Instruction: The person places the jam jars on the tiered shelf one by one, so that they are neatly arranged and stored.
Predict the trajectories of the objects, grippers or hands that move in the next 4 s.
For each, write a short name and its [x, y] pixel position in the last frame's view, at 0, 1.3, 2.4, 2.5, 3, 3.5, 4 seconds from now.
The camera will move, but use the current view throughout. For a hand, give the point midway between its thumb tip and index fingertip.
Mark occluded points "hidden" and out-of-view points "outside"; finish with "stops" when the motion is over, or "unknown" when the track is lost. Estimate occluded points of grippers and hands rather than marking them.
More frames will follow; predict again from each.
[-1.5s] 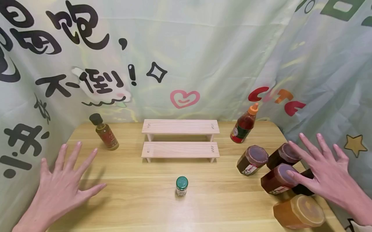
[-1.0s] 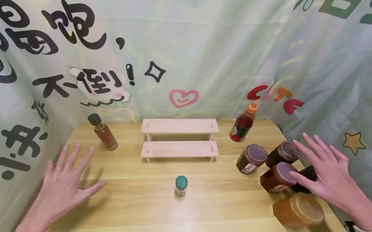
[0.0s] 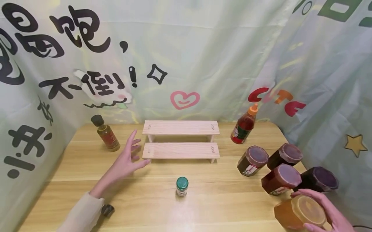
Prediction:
orange jam jar: [300, 213] [279, 199] [241, 156] [236, 152] [210, 134] [185, 120] [173, 117]
left hand: [145, 145] [152, 142] stops
right hand: [305, 205] [285, 196] [245, 150] [240, 145] [213, 126] [185, 113] [172, 110]

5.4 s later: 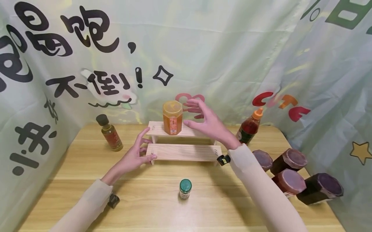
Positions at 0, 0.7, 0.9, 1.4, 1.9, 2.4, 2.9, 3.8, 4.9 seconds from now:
red jam jar: [288, 183] [288, 183] [288, 183] [288, 183] [288, 183] [288, 184] [287, 184] [283, 185] [263, 159]
right hand: [187, 111] [247, 118] [262, 126] [292, 153] [298, 172] [292, 182] [290, 183] [289, 185] [266, 157]

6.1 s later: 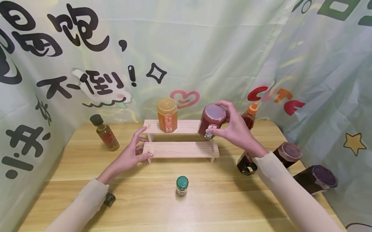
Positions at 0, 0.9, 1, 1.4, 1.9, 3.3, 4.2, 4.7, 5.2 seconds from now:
red jam jar: [212, 121] [200, 116] stops
right hand: [215, 118] [202, 111] [202, 111] [202, 111] [202, 111] [203, 110] [234, 119] [259, 139] [260, 157]

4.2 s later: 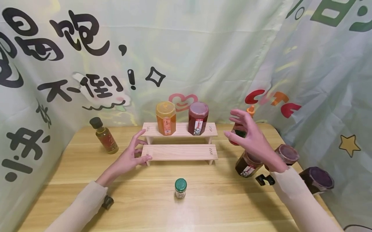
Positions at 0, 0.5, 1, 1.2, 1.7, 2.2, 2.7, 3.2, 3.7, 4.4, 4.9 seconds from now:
brown jam jar: [249, 164] [249, 164] [249, 164] [250, 162] [249, 162] [248, 162] [236, 159] [210, 155] [184, 150] [163, 147] [158, 144]
right hand: [232, 121] [256, 141] [257, 159] [256, 161] [256, 161] [256, 160] [244, 157] [217, 152] [188, 147] [167, 144] [162, 142]

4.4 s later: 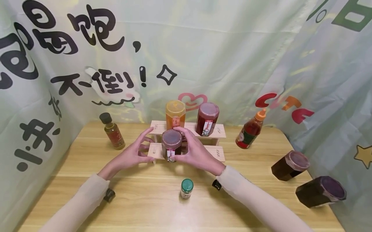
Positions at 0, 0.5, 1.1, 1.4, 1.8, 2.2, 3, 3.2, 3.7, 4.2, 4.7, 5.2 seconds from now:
brown jam jar: [172, 146] [167, 143] [163, 142] stops
dark purple jam jar: [321, 192] [321, 192] [321, 192] [321, 192] [321, 192] [321, 192] [321, 192] [321, 192] [324, 191] [317, 189] [312, 189] [305, 190]
right hand: [175, 143] [170, 141] [167, 141] [174, 140] [195, 139] [226, 143] [317, 170] [339, 176] [341, 188] [327, 188] [317, 187] [312, 185]

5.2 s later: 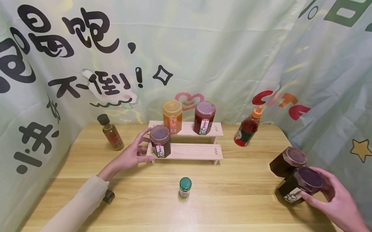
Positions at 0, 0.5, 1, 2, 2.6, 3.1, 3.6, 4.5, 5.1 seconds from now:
dark purple jam jar: [300, 186] [282, 175] [254, 162] [199, 148] [190, 144] [187, 142] stops
right hand: [309, 181] [293, 172] [262, 158] [203, 144] [196, 142] [195, 141] [196, 142] [214, 142] [254, 144]

